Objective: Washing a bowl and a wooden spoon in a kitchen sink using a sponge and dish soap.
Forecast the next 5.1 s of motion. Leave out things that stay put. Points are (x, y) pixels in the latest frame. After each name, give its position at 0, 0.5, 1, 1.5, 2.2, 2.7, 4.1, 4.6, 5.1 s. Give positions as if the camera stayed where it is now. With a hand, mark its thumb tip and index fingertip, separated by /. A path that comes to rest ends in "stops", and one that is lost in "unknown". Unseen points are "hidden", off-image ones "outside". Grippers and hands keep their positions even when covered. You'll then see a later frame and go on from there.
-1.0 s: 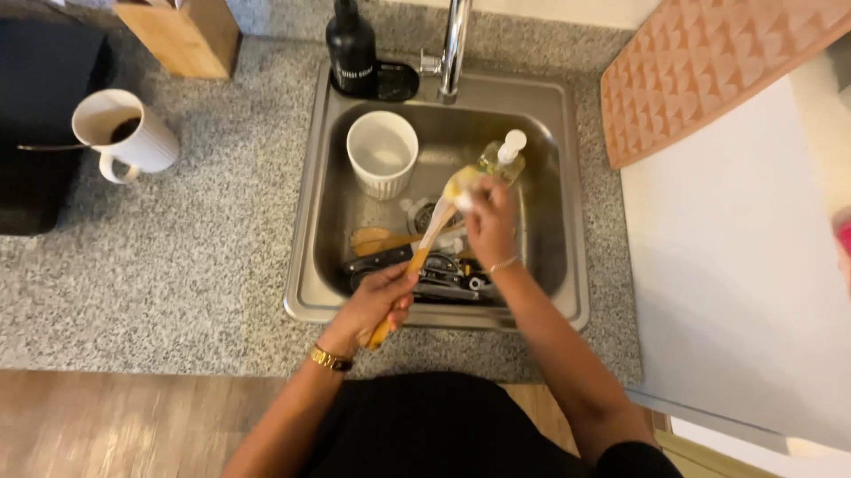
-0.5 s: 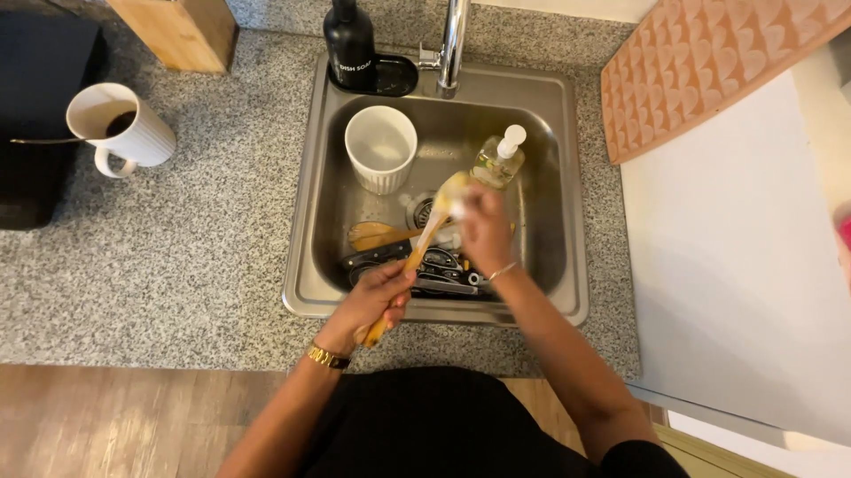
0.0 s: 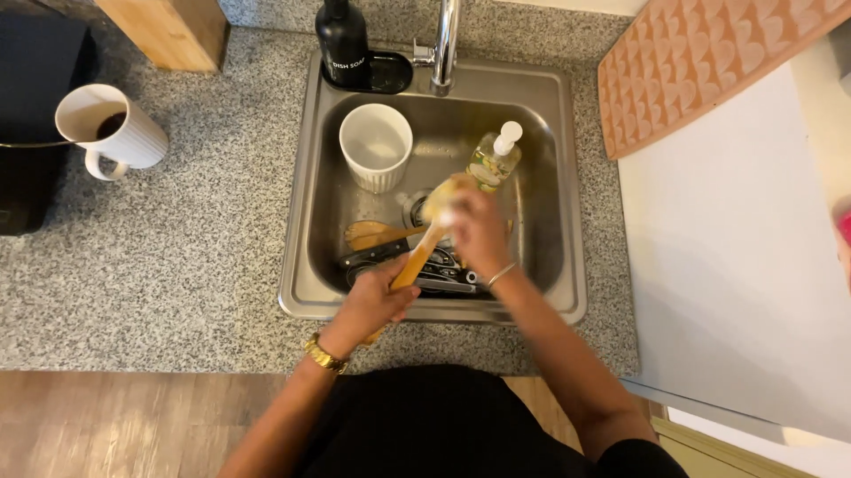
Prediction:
long wooden spoon: (419, 256) (418, 238) (425, 238) (415, 239) (419, 251) (418, 242) (410, 234) (412, 240) (414, 239)
yellow and white sponge: (444, 200) (417, 226) (432, 204) (421, 209) (417, 214) (423, 196) (408, 227) (408, 222) (419, 206)
left hand: (417, 291)/(409, 260) (395, 281)/(406, 251) (394, 286)/(404, 252) (405, 285)/(398, 253) (408, 293)/(403, 261) (397, 289)/(402, 254) (411, 264)/(409, 243) (392, 254)/(407, 248) (398, 253)/(416, 245)
right hand: (455, 218)/(448, 207) (426, 239)/(417, 229) (447, 217)/(437, 205) (437, 224)/(420, 205) (426, 229)/(413, 217) (431, 212)/(424, 202) (423, 242)/(411, 232) (426, 237)/(412, 224) (437, 224)/(421, 208)

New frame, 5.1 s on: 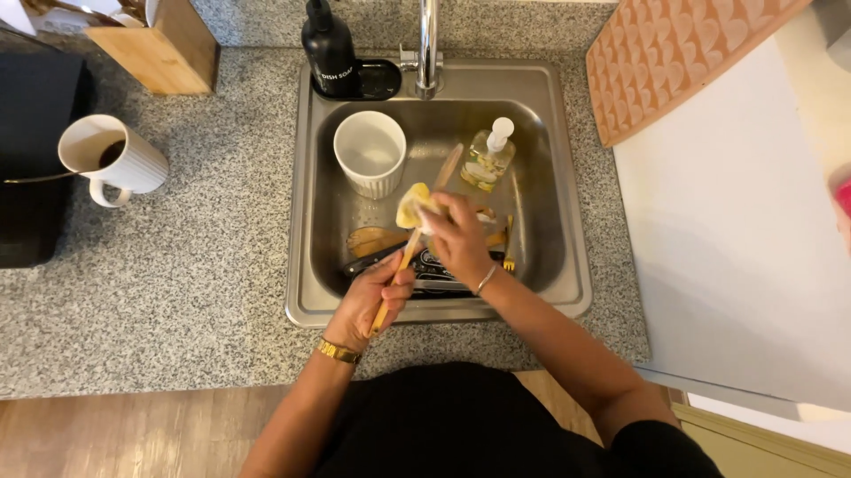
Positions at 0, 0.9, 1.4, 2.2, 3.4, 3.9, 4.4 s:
long wooden spoon: (414, 240) (421, 237) (416, 237) (454, 212) (419, 253) (414, 251) (419, 224)
yellow and white sponge: (416, 207) (457, 163) (467, 165) (435, 202) (439, 207) (475, 182) (483, 169)
left hand: (399, 255)/(417, 246) (411, 262)/(417, 239) (405, 262)/(416, 247) (402, 246)/(375, 222) (402, 298)/(390, 297) (389, 301)/(387, 286) (401, 267)/(396, 266)
right hand: (435, 224)/(418, 209) (454, 178)/(459, 151) (465, 155)/(471, 139) (450, 226)/(438, 194) (437, 211)/(436, 207) (479, 174)/(479, 171) (483, 175)/(491, 147)

